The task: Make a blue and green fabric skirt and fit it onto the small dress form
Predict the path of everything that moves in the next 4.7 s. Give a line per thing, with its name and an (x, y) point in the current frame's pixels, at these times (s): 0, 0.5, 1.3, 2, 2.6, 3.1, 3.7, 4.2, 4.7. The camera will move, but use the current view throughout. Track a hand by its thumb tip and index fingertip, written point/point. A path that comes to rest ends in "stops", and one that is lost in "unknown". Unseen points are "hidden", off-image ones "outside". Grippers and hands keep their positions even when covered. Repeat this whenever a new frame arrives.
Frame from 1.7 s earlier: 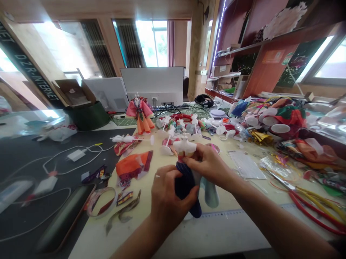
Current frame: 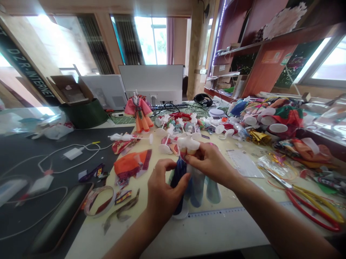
small white dress form with red bodice: (187, 152) (186, 152) (186, 154) (187, 156) (188, 158) (187, 160) (182, 162) (184, 165) (184, 165)
blue and green fabric skirt: (190, 186) (188, 187) (191, 187) (190, 191) (187, 195) (178, 194) (169, 200) (168, 204) (179, 220)
left hand: (184, 172)/(176, 164) (181, 165)/(180, 169) (184, 185)/(186, 174) (180, 173)/(177, 163) (175, 179)/(174, 180) (166, 176)/(163, 177) (161, 182)/(157, 180) (165, 183)/(161, 183) (178, 201)/(180, 200)
right hand: (186, 157)/(192, 159) (185, 156)/(191, 159) (187, 159)/(188, 159) (187, 161)/(188, 161) (193, 163)/(187, 163) (191, 164)/(186, 163) (182, 167)/(182, 161) (196, 166)/(196, 152) (186, 211)/(179, 194)

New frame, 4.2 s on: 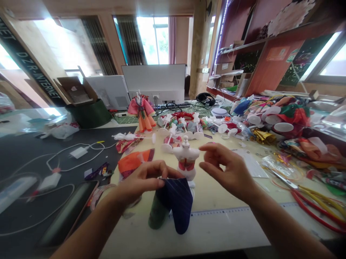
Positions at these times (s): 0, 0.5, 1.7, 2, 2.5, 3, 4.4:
blue and green fabric skirt: (172, 201) (183, 218) (180, 217) (166, 209) (162, 212) outside (147, 213)
left hand: (168, 181)/(164, 181) (181, 199)/(183, 198) (162, 192)/(168, 186) (174, 231)/(178, 227) (149, 218)/(152, 219) (120, 230)/(122, 234) (144, 180)/(142, 182)
right hand: (200, 165)/(199, 151) (189, 209)/(182, 193) (202, 217)/(207, 219) (182, 228)/(184, 231) (159, 258)/(146, 244) outside/(130, 251) (171, 207)/(161, 193)

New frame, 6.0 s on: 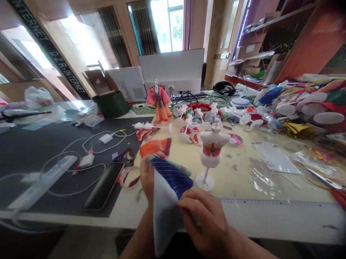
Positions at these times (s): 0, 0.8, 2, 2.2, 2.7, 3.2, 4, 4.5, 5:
small white dress form with red bodice: (212, 149) (212, 149) (212, 149) (212, 149) (212, 149) (212, 149) (214, 156) (214, 144) (213, 141)
blue and green fabric skirt: (168, 194) (158, 202) (296, 55) (226, 106) (226, 161) (228, 162) (216, 172) (212, 172) (221, 176)
left hand: (153, 157)/(155, 157) (155, 161)/(152, 160) outside (215, 83)/(216, 78) (198, 130)/(197, 132) (198, 133)/(200, 136) (206, 148)/(206, 147) (208, 151)/(206, 149) (209, 153)/(213, 148)
right hand: (187, 210)/(179, 207) (179, 209)/(172, 203) outside (257, 89)/(255, 93) (233, 133)/(232, 137) (241, 139)/(240, 142) (232, 160)/(228, 159) (221, 156)/(220, 155) (219, 150)/(217, 152)

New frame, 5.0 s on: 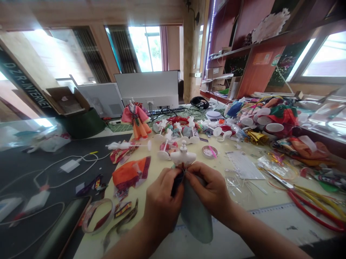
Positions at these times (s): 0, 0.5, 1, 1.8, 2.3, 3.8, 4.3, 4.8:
small white dress form with red bodice: (183, 164) (185, 162) (182, 166) (187, 167) (186, 171) (187, 171) (186, 169) (184, 170)
blue and green fabric skirt: (191, 205) (193, 198) (192, 202) (189, 202) (186, 206) (179, 218) (183, 218) (183, 216)
left hand: (180, 178)/(183, 173) (188, 186)/(187, 172) (185, 174)/(182, 163) (187, 174)/(190, 166) (187, 179)/(188, 166) (191, 181)/(188, 160) (191, 176)/(187, 156) (191, 174)/(187, 158)
right hand: (188, 175)/(187, 177) (190, 173)/(189, 175) (190, 173)/(189, 177) (200, 172)/(199, 177) (194, 180)/(193, 184) (196, 187)/(189, 185) (198, 188)/(191, 190) (196, 189)/(188, 187)

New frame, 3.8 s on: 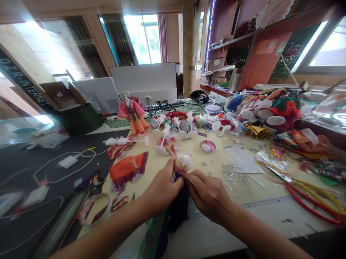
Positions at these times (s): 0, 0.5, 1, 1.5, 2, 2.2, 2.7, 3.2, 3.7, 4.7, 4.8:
small white dress form with red bodice: (182, 166) (181, 164) (178, 165) (178, 166) (181, 168) (177, 166) (168, 163) (166, 165) (166, 172) stops
blue and green fabric skirt: (172, 212) (175, 212) (175, 210) (183, 209) (185, 212) (184, 211) (179, 207) (176, 201) (175, 190) (183, 214) (182, 214)
left hand: (186, 176)/(183, 154) (184, 171)/(182, 151) (184, 169)/(182, 153) (182, 172)/(184, 161) (182, 175)/(185, 159) (181, 172)/(183, 159) (173, 169)/(172, 156) (173, 168)/(172, 161) (184, 186)/(175, 174) (180, 191)/(176, 176) (180, 191)/(176, 175)
right hand: (190, 181)/(183, 180) (192, 182)/(185, 184) (190, 183)/(182, 182) (191, 184)/(185, 181) (198, 180)/(195, 181) (202, 181)/(196, 178) (196, 199)/(190, 196) (189, 214)/(176, 213) (182, 217)/(176, 219) (195, 177)/(193, 180) (195, 176)/(193, 180)

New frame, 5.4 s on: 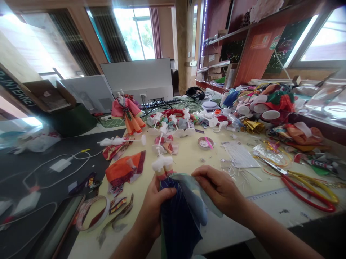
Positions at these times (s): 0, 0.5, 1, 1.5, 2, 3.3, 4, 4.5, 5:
small white dress form with red bodice: (164, 170) (162, 171) (161, 172) (162, 176) (165, 185) (164, 184) stops
blue and green fabric skirt: (183, 212) (178, 217) (177, 218) (178, 220) (178, 225) (175, 223) stops
left hand: (178, 187)/(174, 173) (176, 189)/(171, 173) (176, 188)/(170, 174) (175, 193)/(173, 179) (175, 206)/(175, 191) (174, 202)/(173, 190) (172, 203)/(172, 191) stops
right hand: (198, 178)/(193, 179) (192, 196)/(185, 195) (191, 201)/(178, 192) (190, 200)/(179, 192) (190, 201)/(178, 196) (192, 208)/(185, 212) (191, 217)/(181, 215) (186, 228)/(174, 224) (184, 251)/(180, 215)

